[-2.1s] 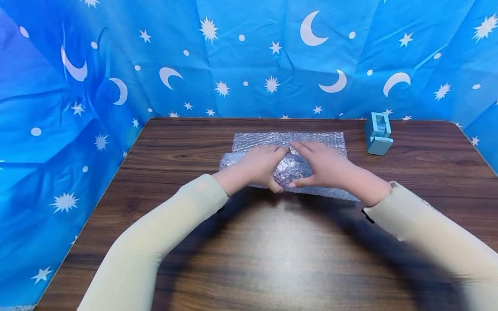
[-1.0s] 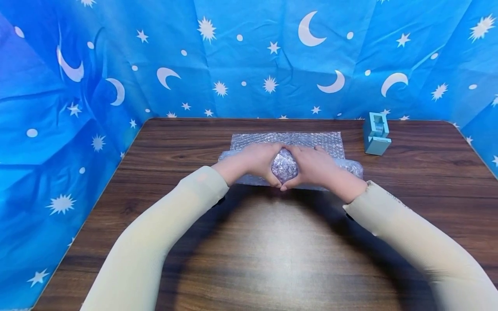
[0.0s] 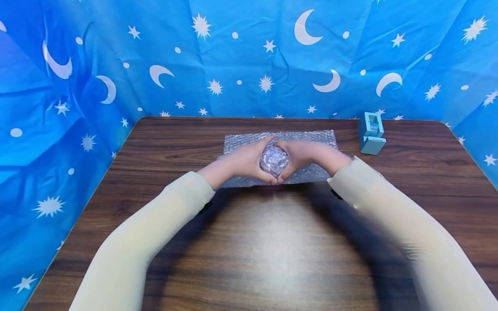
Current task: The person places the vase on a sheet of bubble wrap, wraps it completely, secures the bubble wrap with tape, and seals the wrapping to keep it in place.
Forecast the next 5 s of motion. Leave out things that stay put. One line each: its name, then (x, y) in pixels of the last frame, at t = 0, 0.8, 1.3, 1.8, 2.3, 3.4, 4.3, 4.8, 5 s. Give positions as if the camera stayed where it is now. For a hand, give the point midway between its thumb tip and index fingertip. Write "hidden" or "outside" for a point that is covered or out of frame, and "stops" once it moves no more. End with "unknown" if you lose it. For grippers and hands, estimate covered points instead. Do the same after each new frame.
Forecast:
left hand: (264, 157) (263, 163) (262, 165) (262, 170) (264, 167) (260, 164) (262, 159) stops

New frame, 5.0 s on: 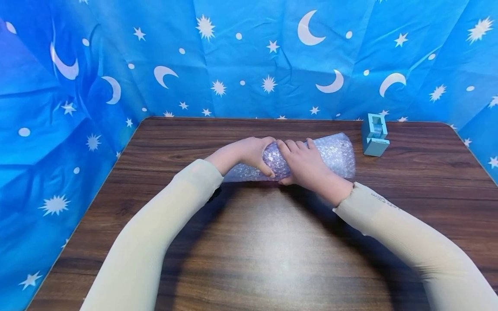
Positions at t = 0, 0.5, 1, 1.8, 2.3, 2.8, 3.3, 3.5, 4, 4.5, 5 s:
vase in bubble wrap: (280, 160) (280, 156) (280, 155) (281, 153) (280, 153) (281, 158) (279, 170) (279, 169) (281, 168) stops
left hand: (264, 159) (264, 153) (262, 151) (262, 157) (263, 153) (264, 157) (263, 169) (263, 167) (265, 165) stops

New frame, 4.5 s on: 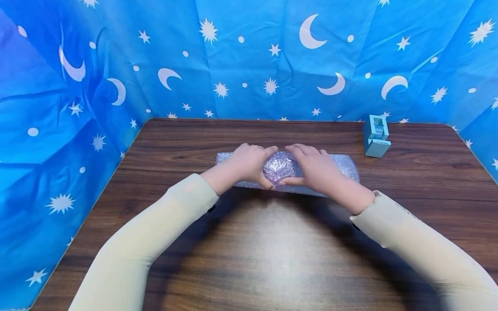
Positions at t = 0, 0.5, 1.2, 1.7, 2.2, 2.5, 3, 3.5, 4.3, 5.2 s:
vase in bubble wrap: (282, 171) (284, 170) (284, 168) (284, 166) (282, 165) (281, 164) (281, 162) (281, 159) stops
left hand: (264, 167) (265, 165) (264, 162) (264, 159) (263, 157) (263, 156) (263, 158) (262, 163) (263, 159) (262, 155)
right hand: (272, 166) (271, 170) (266, 170) (267, 166) (266, 164) (265, 163) (266, 160) (264, 156) (265, 153) (265, 151)

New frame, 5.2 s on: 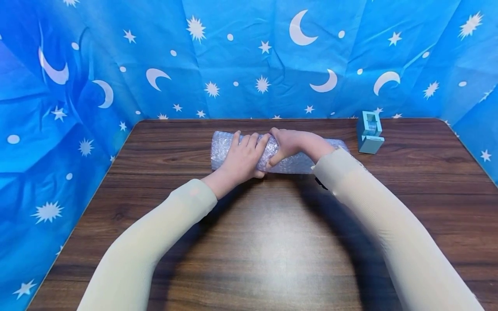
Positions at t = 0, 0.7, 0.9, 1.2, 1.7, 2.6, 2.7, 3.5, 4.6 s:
vase in bubble wrap: (275, 155) (273, 160) (273, 163) (275, 168) (274, 171) (278, 169) (278, 168) (279, 166) (276, 159)
left hand: (255, 155) (255, 162) (256, 165) (256, 169) (256, 168) (256, 163) (257, 162) (260, 160) (259, 155)
right hand: (258, 151) (257, 159) (258, 161) (259, 166) (257, 164) (259, 156) (259, 157) (264, 164) (262, 156)

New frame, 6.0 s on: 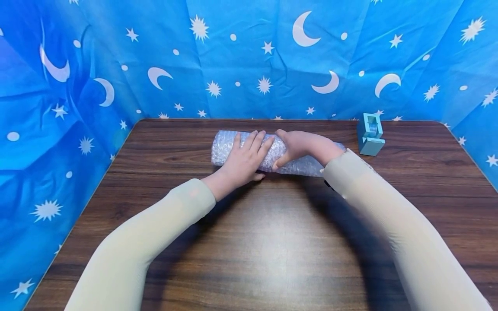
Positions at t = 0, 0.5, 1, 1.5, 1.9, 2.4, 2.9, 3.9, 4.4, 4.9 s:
vase in bubble wrap: (276, 154) (276, 151) (276, 150) (276, 154) (277, 161) (281, 164) (280, 167) (277, 170) (277, 168) (278, 166)
left hand: (258, 157) (256, 152) (257, 152) (257, 156) (258, 162) (261, 164) (262, 164) (267, 160) (268, 159) (272, 170)
right hand: (263, 149) (262, 148) (262, 147) (262, 151) (263, 156) (267, 159) (270, 166) (266, 158) (268, 148) (268, 144)

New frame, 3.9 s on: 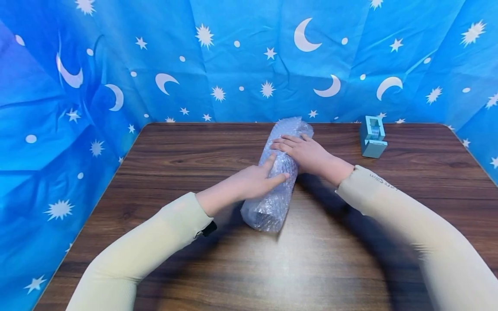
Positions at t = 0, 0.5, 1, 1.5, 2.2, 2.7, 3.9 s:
left hand: (269, 161) (271, 161) (275, 171) (277, 175) (279, 178) unknown
right hand: (269, 160) (271, 150) (271, 146) (270, 147) (294, 140) (325, 133) (362, 139)

